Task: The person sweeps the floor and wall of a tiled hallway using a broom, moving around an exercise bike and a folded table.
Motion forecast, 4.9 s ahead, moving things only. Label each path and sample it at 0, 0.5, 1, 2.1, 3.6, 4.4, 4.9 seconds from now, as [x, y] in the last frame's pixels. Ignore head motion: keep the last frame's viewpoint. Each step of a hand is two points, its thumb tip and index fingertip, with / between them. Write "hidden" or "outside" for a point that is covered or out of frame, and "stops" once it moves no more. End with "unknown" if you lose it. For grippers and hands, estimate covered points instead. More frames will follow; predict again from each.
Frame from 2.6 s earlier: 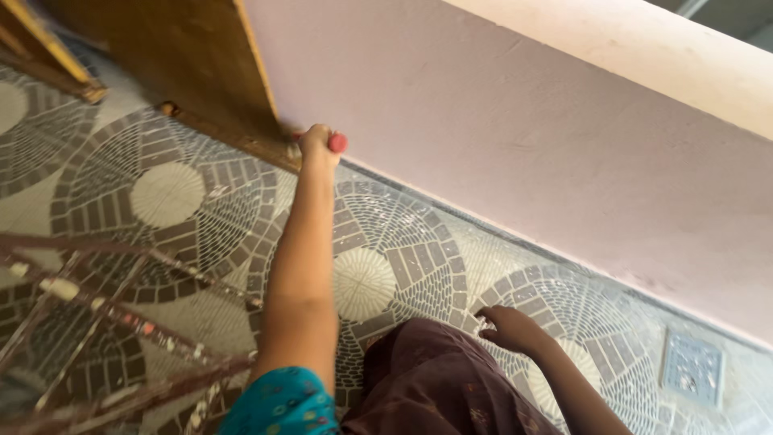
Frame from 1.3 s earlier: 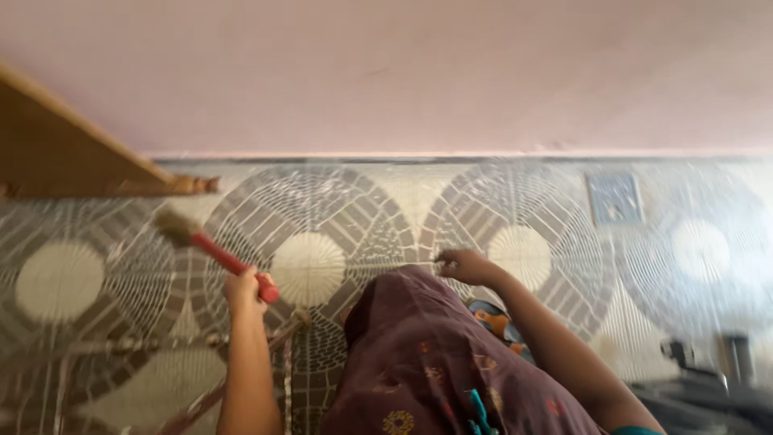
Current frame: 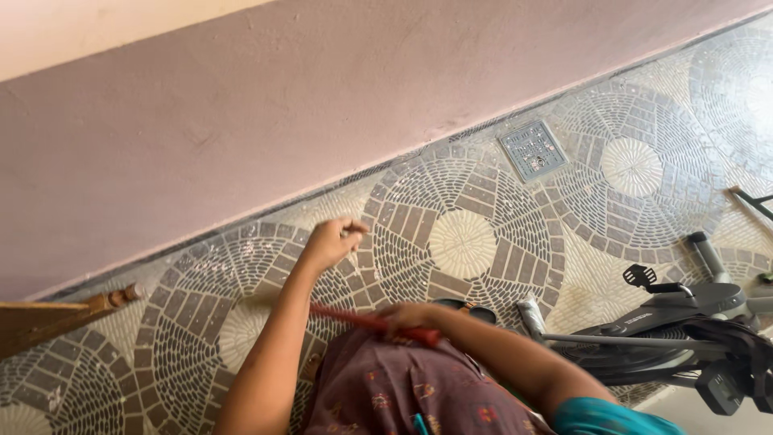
grass broom with red handle: [338, 315] [452, 201] [395, 196] outside outside outside outside
left hand: [356, 237]/[366, 232] [342, 265]/[343, 253] [311, 270]/[300, 251] [4, 261]/outside outside outside outside
right hand: [391, 338]/[372, 322] [469, 225]/[465, 228] [384, 208]/[384, 207] outside/[53, 261] outside outside outside

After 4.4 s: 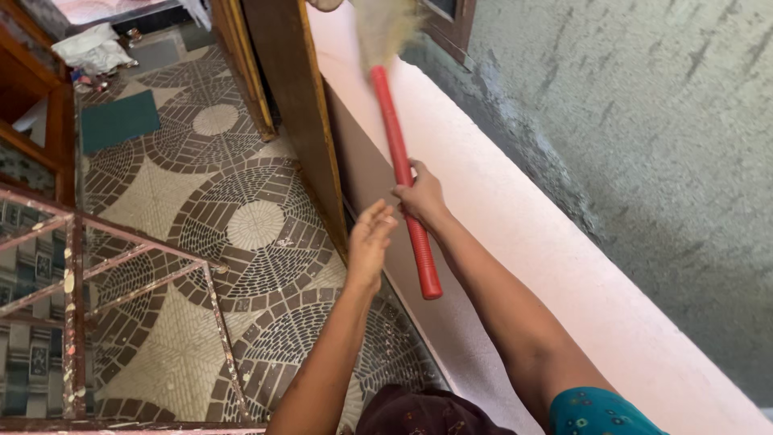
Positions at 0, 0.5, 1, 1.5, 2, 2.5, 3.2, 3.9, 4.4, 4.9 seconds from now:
grass broom with red handle: [384, 97] [371, 100] [463, 151] [543, 179] [356, 136] [434, 318] [299, 278] [328, 288] [369, 234] [352, 182]
left hand: [389, 220]/[380, 202] [400, 219]/[384, 198] [470, 230]/[454, 200] [485, 248]/[459, 210] [379, 209]/[364, 183] [310, 344]/[332, 322] [257, 364]/[250, 335] [324, 320]/[322, 327] [394, 267]/[388, 265] [375, 205]/[374, 202]
right hand: [398, 192]/[411, 164] [391, 188]/[405, 158] [518, 311]/[533, 265] [546, 344]/[575, 297] [352, 277]/[364, 250] [259, 300]/[266, 287] [316, 280]/[315, 272] [394, 210]/[381, 190] [405, 205]/[382, 188] [395, 194]/[386, 181]

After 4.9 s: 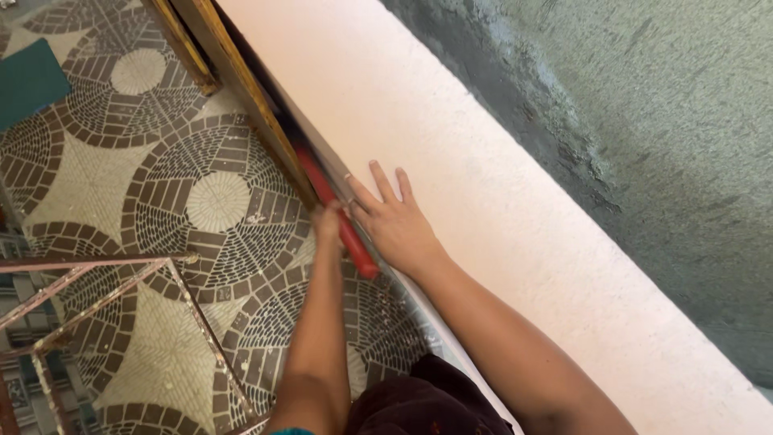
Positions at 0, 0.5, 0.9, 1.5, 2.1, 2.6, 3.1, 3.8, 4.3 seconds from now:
grass broom with red handle: [313, 173] [320, 184] [318, 189] [354, 287] [325, 217] [316, 190] [354, 255] [259, 304] [285, 380]
left hand: [346, 200]/[345, 193] [341, 192]/[345, 197] [337, 197]/[335, 201] [353, 344]/[355, 343] [363, 259]/[370, 263] [346, 190]/[344, 199] [382, 302]/[375, 306] [248, 327]/[246, 320] [252, 372]/[259, 367]
right hand: [367, 224]/[352, 203] [360, 198]/[365, 150] [369, 194]/[366, 159] [367, 192]/[363, 161] [367, 193]/[365, 163] [368, 196]/[365, 162] [369, 194]/[366, 164] [363, 318]/[357, 307] [387, 418]/[382, 405]

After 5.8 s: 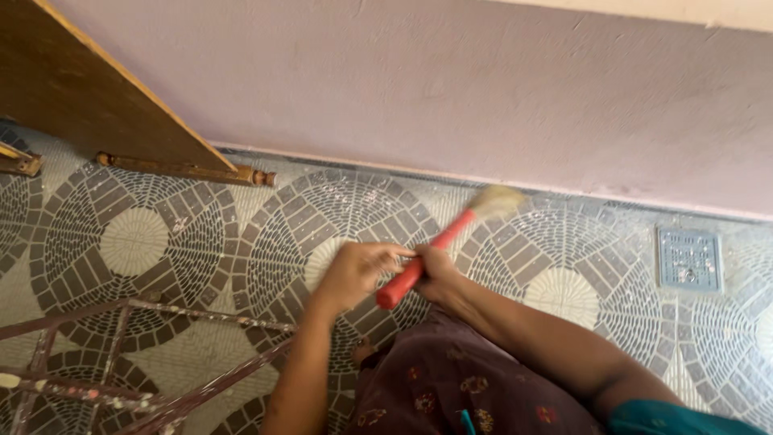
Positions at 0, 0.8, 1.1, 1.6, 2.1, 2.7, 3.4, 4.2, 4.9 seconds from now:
grass broom with red handle: [457, 226] [327, 238] [263, 221] [301, 231] [396, 245] [442, 254] [352, 224] [319, 226] [544, 257]
left hand: [395, 253]/[408, 257] [252, 328]/[251, 310] [249, 318]/[250, 311] [250, 329]/[248, 324] [353, 284]/[367, 273] [345, 244]/[356, 233] [257, 250]/[263, 237] [247, 281]/[252, 268] [333, 260]/[342, 252]
right hand: [413, 249]/[412, 253] [314, 284]/[320, 286] [269, 283]/[273, 278] [262, 284]/[267, 282] [416, 277]/[416, 284] [449, 332]/[453, 316] [328, 269]/[333, 271] [279, 260]/[285, 260] [532, 285]/[534, 286]

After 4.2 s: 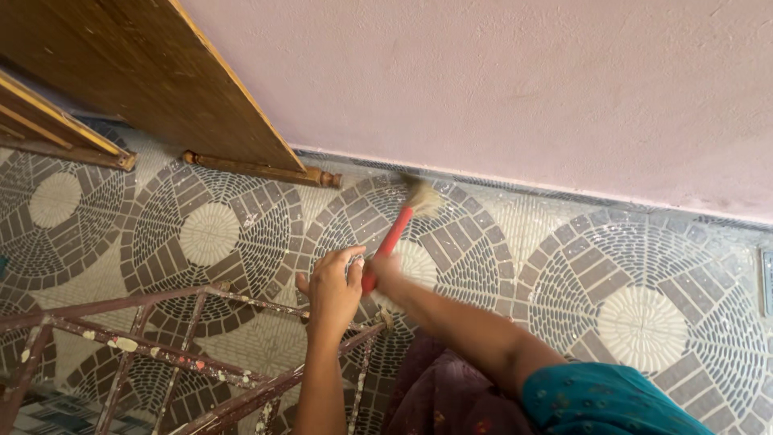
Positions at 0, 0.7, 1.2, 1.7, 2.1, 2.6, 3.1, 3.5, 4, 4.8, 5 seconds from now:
grass broom with red handle: [402, 221] [651, 265] [609, 275] [625, 290] outside outside outside [772, 255] outside outside outside
left hand: [360, 262]/[363, 250] [451, 244]/[458, 237] [596, 253]/[599, 246] [724, 274]/[721, 267] outside outside outside outside outside outside outside
right hand: [362, 252]/[367, 253] [635, 295]/[637, 296] [608, 374]/[611, 353] [651, 357]/[641, 357] outside outside outside outside outside outside outside

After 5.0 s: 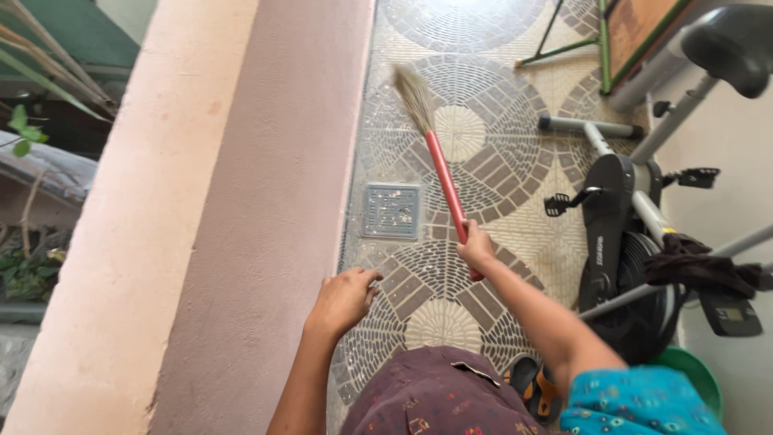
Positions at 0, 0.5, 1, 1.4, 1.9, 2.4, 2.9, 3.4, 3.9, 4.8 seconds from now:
grass broom with red handle: [435, 147] [531, 315] [442, 231] [456, 267] [410, 178] [488, 223] [534, 219] [538, 155] [516, 144] [519, 135]
left hand: [377, 290]/[380, 279] [400, 258]/[406, 250] [367, 219]/[377, 215] [342, 195]/[354, 195] [337, 170]/[356, 163] [358, 175]/[377, 165] [474, 175]/[480, 178] [448, 157]/[454, 158] [448, 167]/[455, 166] [434, 133]/[441, 134]
right hand: [460, 244]/[465, 218] [499, 318]/[498, 321] [452, 300]/[455, 289] [434, 287]/[437, 289] [425, 257]/[429, 252] [451, 221]/[453, 223] [499, 241]/[500, 244] [469, 140]/[469, 144] [456, 125]/[454, 126] [531, 229]/[544, 200]

